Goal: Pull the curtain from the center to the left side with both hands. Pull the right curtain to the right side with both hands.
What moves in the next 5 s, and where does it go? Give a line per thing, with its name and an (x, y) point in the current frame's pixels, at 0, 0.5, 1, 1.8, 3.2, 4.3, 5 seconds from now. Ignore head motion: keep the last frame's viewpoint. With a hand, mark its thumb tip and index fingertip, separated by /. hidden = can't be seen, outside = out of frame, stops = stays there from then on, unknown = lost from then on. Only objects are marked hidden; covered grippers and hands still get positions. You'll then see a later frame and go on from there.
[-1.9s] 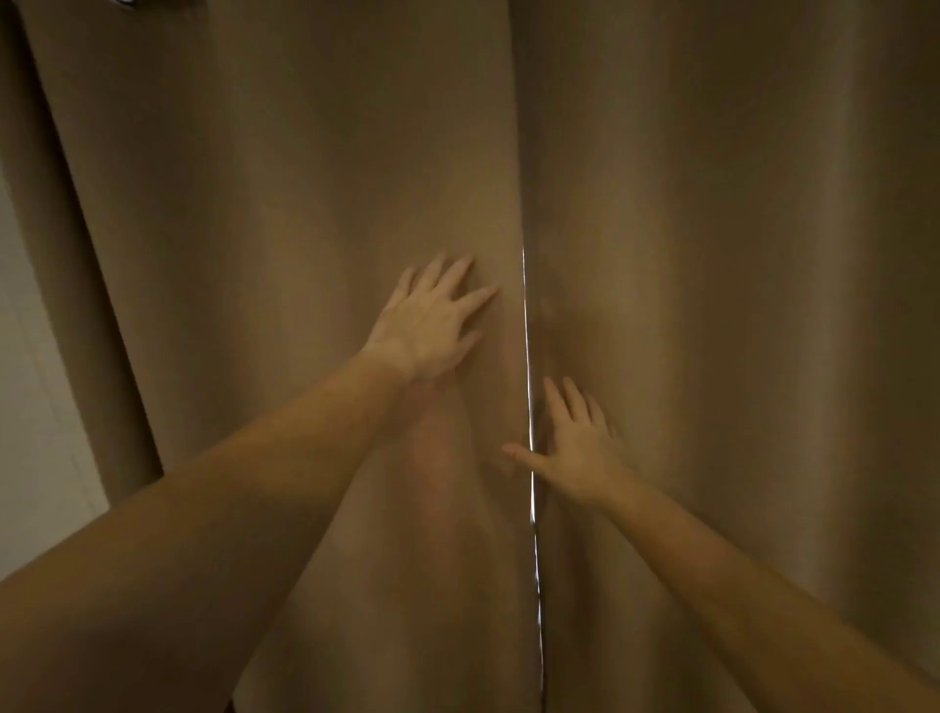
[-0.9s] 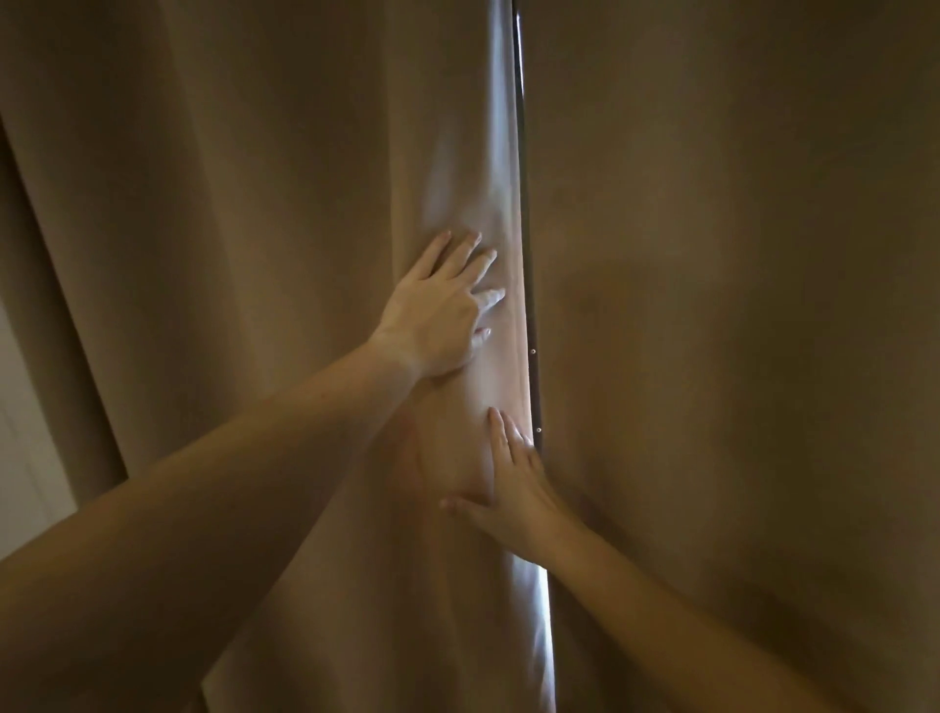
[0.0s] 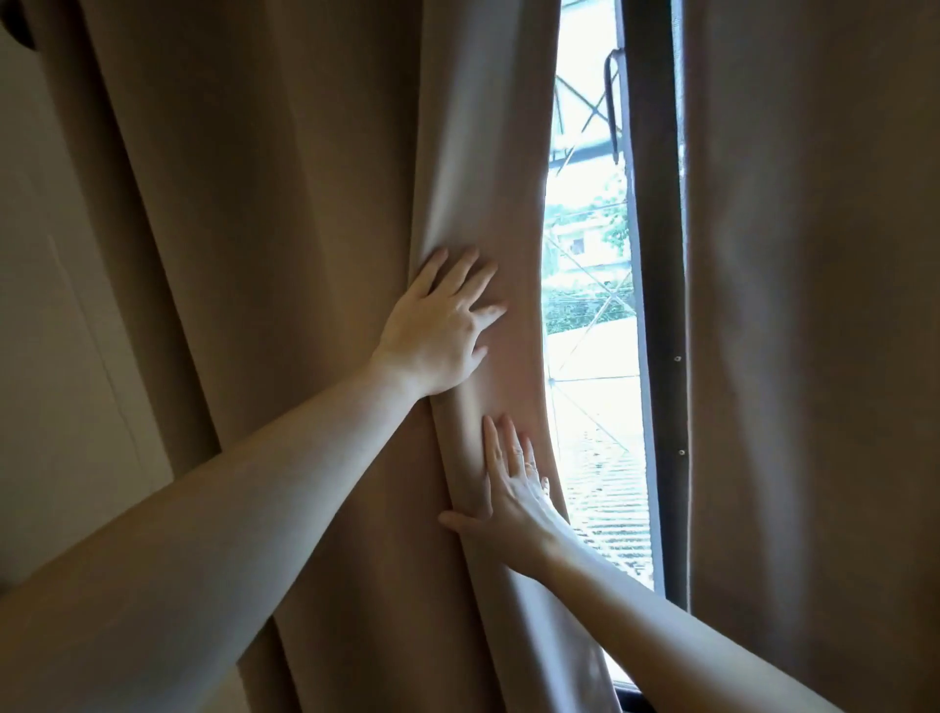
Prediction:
brown curtain panel: (345, 338) (295, 347) (259, 363) (207, 368) (216, 388) (243, 397) (243, 397)
brown curtain panel: (820, 353) (820, 353) (820, 353) (820, 353) (820, 353) (820, 353) outside
left hand: (489, 340)/(503, 298) (393, 347)/(408, 306) (309, 365)/(324, 326) (223, 377)/(241, 341) (263, 382)/(276, 348) (554, 339)/(567, 274) (806, 305)/(864, 198)
right hand: (441, 514)/(491, 414) (351, 509)/(397, 413) (260, 517)/(311, 424) (171, 512)/(226, 428) (254, 539)/(296, 452) (533, 541)/(555, 436) (765, 537)/(761, 435)

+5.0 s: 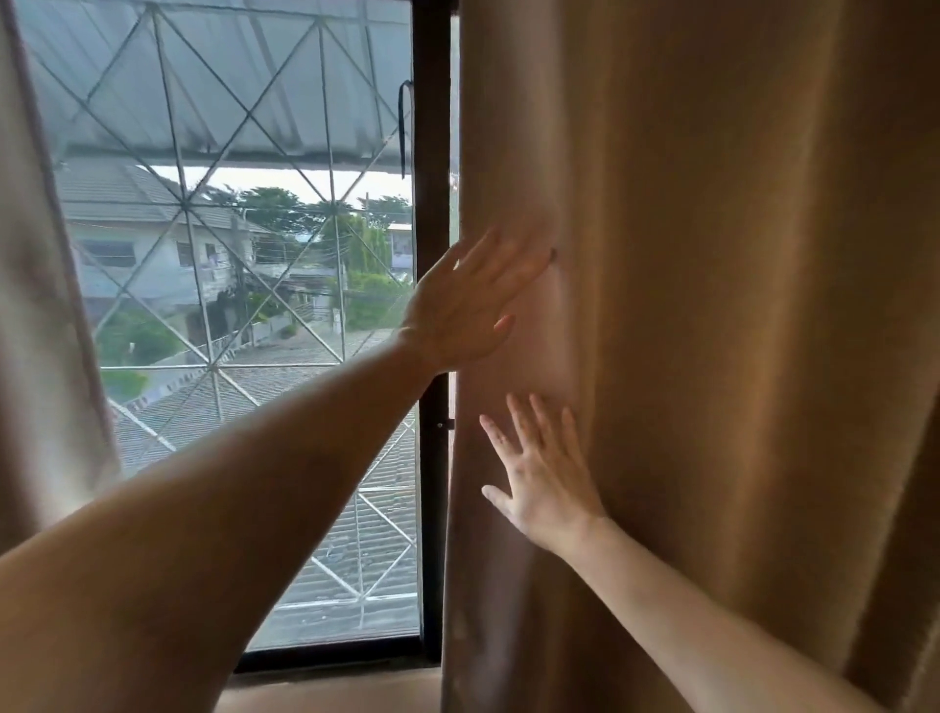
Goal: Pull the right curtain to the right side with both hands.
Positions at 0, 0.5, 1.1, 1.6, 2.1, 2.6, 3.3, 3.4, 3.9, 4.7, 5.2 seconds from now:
brown curtain panel: (698, 353) (731, 359) (736, 370) (805, 370) (913, 367) outside outside outside outside outside outside
left hand: (513, 313)/(544, 245) (556, 288)/(583, 244) (605, 303)/(642, 257) (665, 308)/(704, 254) (764, 308)/(806, 253) (828, 310)/(863, 257) (875, 308)/(921, 259) (885, 307)/(936, 253) outside outside outside
right hand: (479, 482)/(485, 408) (519, 456)/(530, 394) (571, 446)/(586, 392) (630, 448)/(647, 396) (729, 451)/(743, 395) (789, 444)/(806, 389) (835, 439)/(854, 389) (846, 436)/(863, 386) (898, 431)/(911, 379) (932, 422)/outside (896, 441)/(911, 393)

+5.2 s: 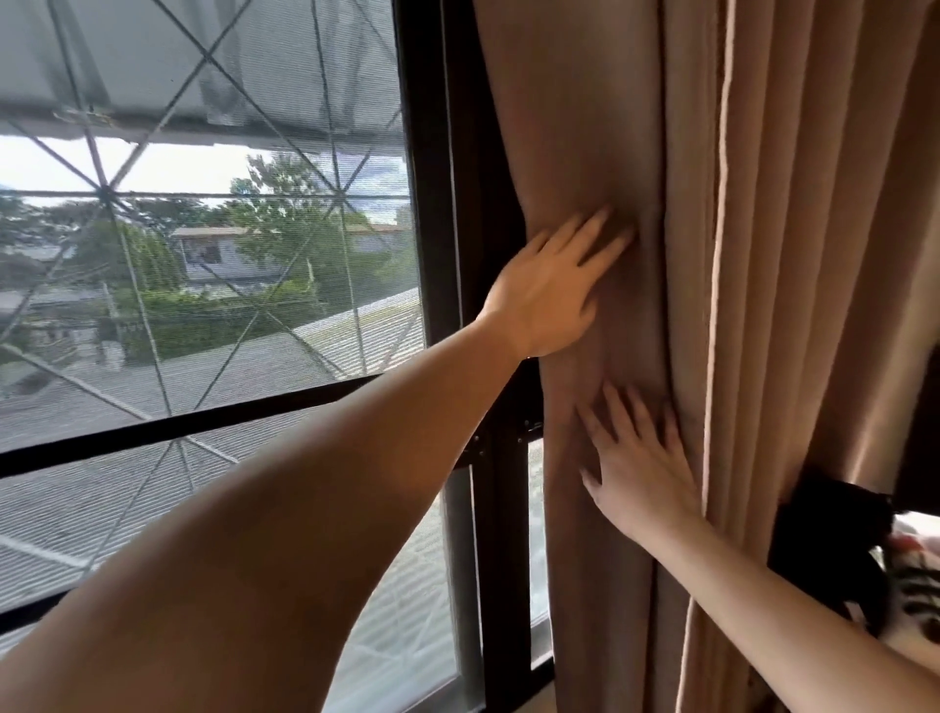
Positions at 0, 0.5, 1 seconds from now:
brown curtain panel: (690, 353) (643, 407) (637, 446)
left hand: (591, 299)/(622, 228) (540, 348)/(578, 273) (501, 385)/(536, 290)
right hand: (580, 466)/(587, 400) (539, 539)/(550, 461) (499, 589)/(510, 489)

